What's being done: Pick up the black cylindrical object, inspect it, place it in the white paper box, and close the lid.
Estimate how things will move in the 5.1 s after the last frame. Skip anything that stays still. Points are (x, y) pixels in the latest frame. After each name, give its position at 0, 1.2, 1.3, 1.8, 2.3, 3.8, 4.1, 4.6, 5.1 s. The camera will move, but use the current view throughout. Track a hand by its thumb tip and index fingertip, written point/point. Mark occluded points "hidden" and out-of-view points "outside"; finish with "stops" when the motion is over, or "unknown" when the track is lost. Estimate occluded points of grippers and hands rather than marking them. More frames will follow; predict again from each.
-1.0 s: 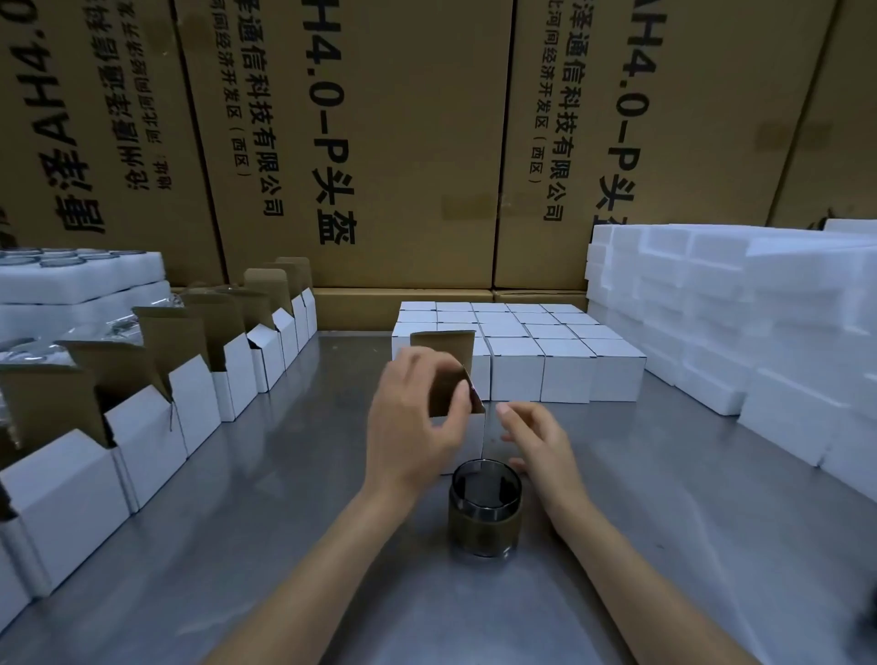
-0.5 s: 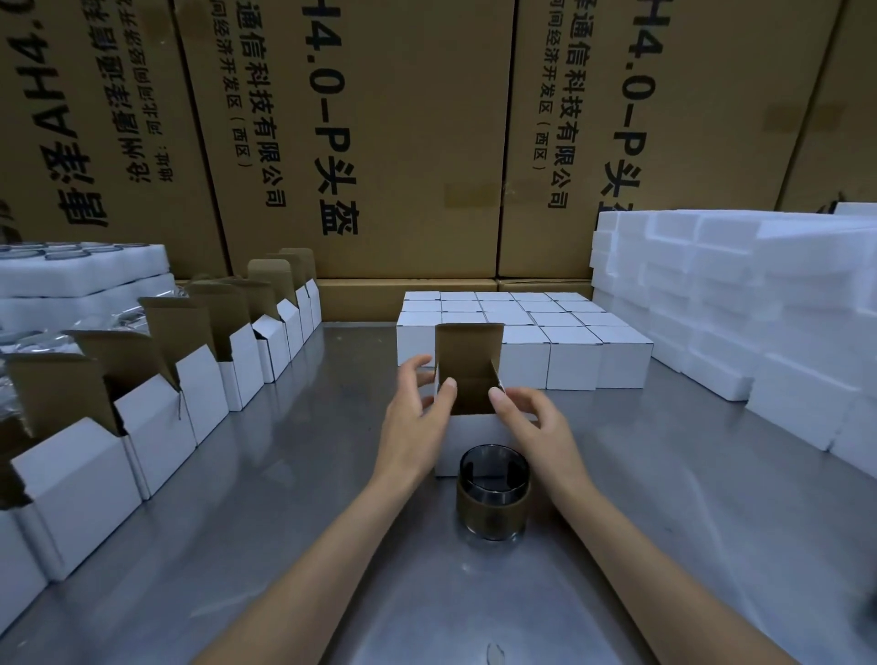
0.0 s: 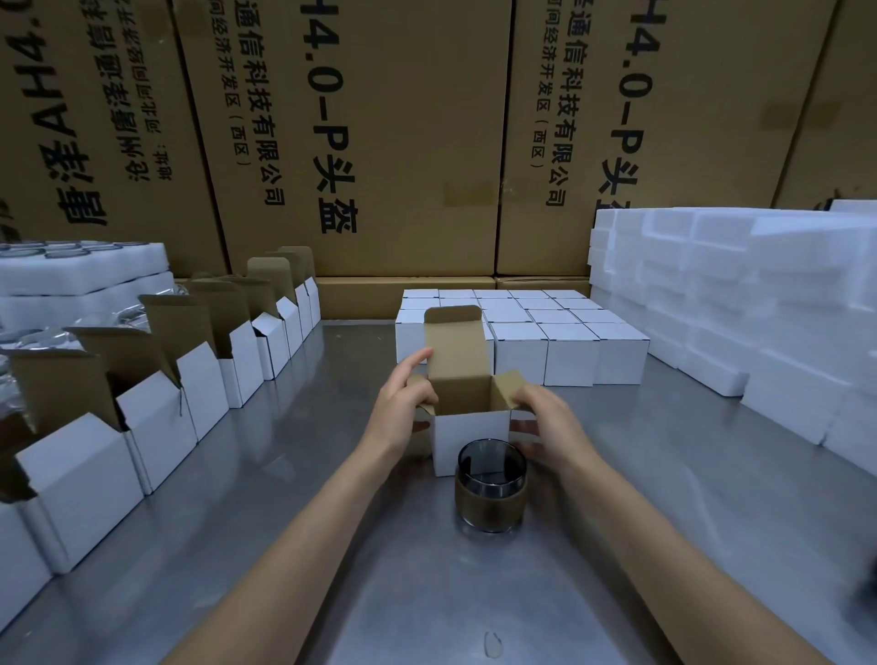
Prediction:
black cylindrical glass cup: (491, 485) (462, 378) (463, 394) (466, 411) (472, 413) hidden hidden hidden hidden
white paper box: (470, 429) (469, 440) (469, 442) (470, 443) (471, 443) (473, 443) (469, 440) (404, 384) (410, 355)
left hand: (433, 391)/(441, 350) (428, 375)/(442, 347) (424, 385)/(441, 345) (424, 381)/(440, 340) (449, 393)/(456, 368) (455, 414)/(464, 399) (468, 438)/(469, 391) (417, 385)/(362, 342) (414, 360)/(388, 338)
right hand: (511, 396)/(514, 402) (469, 371)/(465, 366) (468, 388)/(461, 381) (465, 378)/(449, 385) (492, 391)/(493, 361) (493, 416)/(475, 399) (483, 419)/(475, 397) (599, 370)/(613, 362) (588, 358)/(646, 341)

